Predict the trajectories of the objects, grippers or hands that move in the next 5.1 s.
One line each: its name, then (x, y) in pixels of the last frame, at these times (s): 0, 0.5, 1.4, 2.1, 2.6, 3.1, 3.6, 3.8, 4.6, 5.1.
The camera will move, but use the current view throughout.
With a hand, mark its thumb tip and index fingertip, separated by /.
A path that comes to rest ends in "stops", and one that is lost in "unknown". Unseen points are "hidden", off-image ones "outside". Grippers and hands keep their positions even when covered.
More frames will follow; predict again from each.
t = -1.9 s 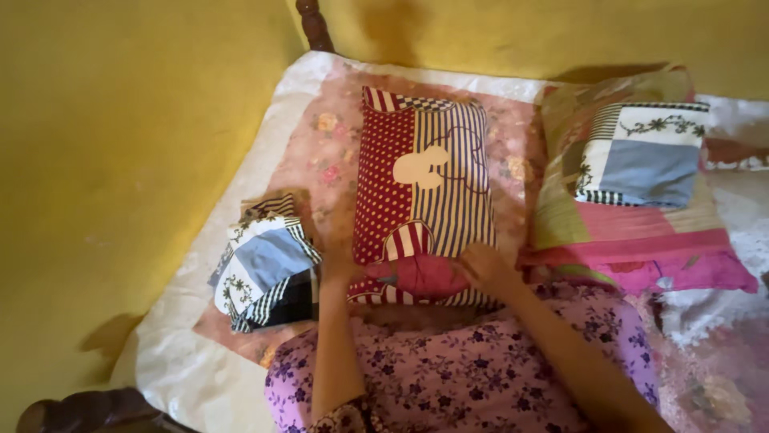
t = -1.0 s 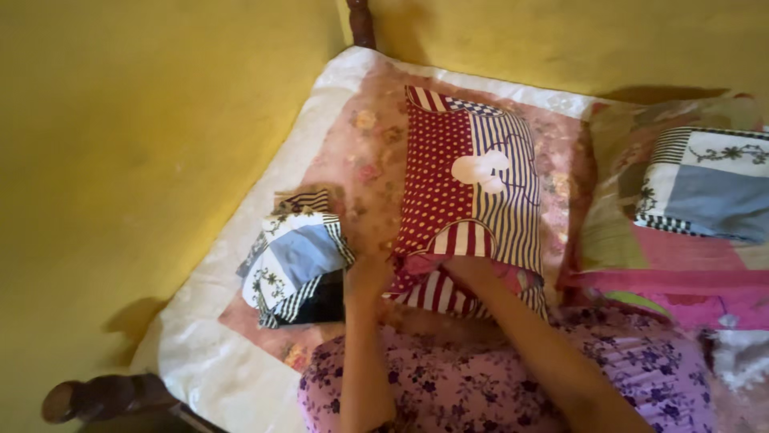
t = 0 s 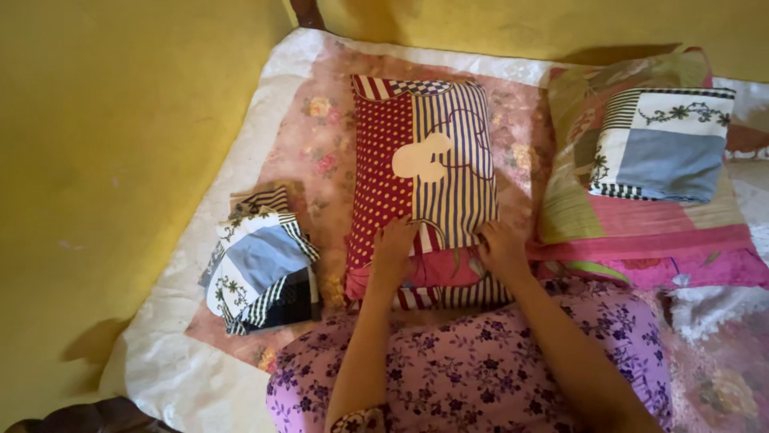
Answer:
pillow in red dotted and blue striped pillowcase: (423, 190) (422, 209) (422, 191) (422, 194) (426, 196) (430, 196) (426, 202) stops
left hand: (409, 249)/(417, 220) (372, 271)/(368, 257) (446, 296)/(445, 288) (457, 272)/(458, 259) (447, 269)/(446, 255) (396, 292)/(395, 276) (347, 274)/(340, 261) (342, 267)/(340, 257) (346, 277)/(342, 254) (340, 276)/(339, 273)
right hand: (480, 241)/(479, 233) (467, 294)/(467, 283) (473, 283)/(481, 219) (454, 264)/(447, 261) (446, 280)/(441, 267) (427, 302)/(421, 292) (384, 304)/(382, 280) (392, 301)/(391, 278) (411, 290)/(410, 277) (439, 287)/(439, 282)

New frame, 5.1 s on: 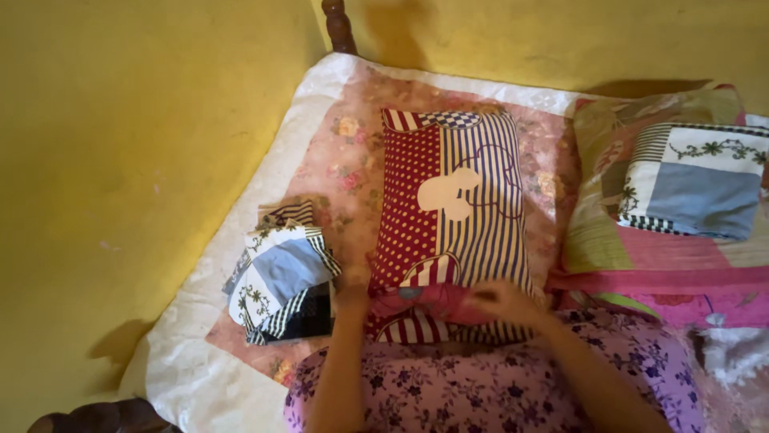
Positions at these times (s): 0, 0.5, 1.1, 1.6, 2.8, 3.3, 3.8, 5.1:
pillow in red dotted and blue striped pillowcase: (452, 223) (453, 221) (450, 218) (456, 222) (453, 217) (461, 213) (454, 218) (431, 227)
left hand: (364, 290)/(362, 287) (382, 283)/(375, 247) (403, 308)/(389, 303) (409, 320)/(398, 308) (381, 302)/(380, 287) (387, 310)/(381, 298) (375, 301)/(370, 280) (444, 261)/(441, 243)
right hand: (466, 306)/(466, 301) (489, 284)/(492, 273) (501, 326)/(500, 301) (513, 335)/(510, 330) (533, 299)/(544, 294) (548, 286)/(549, 283) (534, 259)/(545, 259) (503, 254)/(497, 260)

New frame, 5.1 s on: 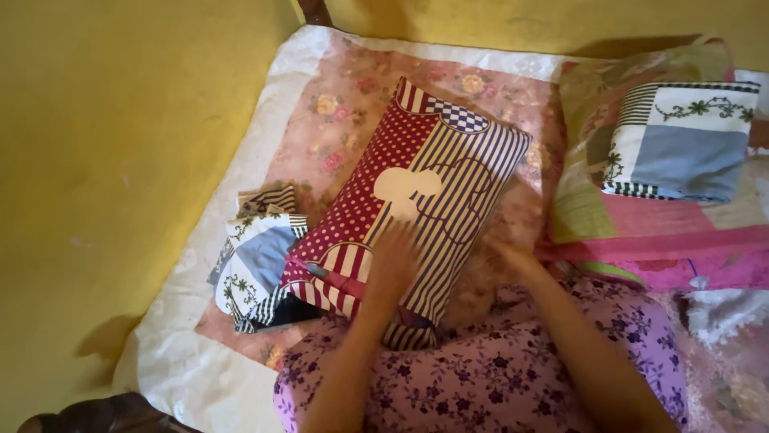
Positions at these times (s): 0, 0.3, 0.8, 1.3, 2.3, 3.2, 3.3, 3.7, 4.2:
pillow in red dotted and blue striped pillowcase: (408, 210) (409, 208) (406, 214) (416, 220) (411, 223) (412, 224) (413, 225) (433, 231) (444, 233)
left hand: (420, 246)/(416, 228) (450, 271)/(427, 262) (424, 269)/(422, 270) (401, 279)/(397, 278) (441, 273)/(432, 240) (405, 266)/(375, 232) (402, 269)/(375, 233) (388, 258)/(371, 227) (347, 242)/(325, 233)
right hand: (485, 235)/(480, 241) (496, 223)/(487, 229) (472, 232)/(467, 232) (548, 208)/(525, 211) (461, 197)/(465, 173) (516, 176)/(522, 164) (520, 183)/(525, 174) (576, 203)/(584, 204) (509, 207)/(532, 181)

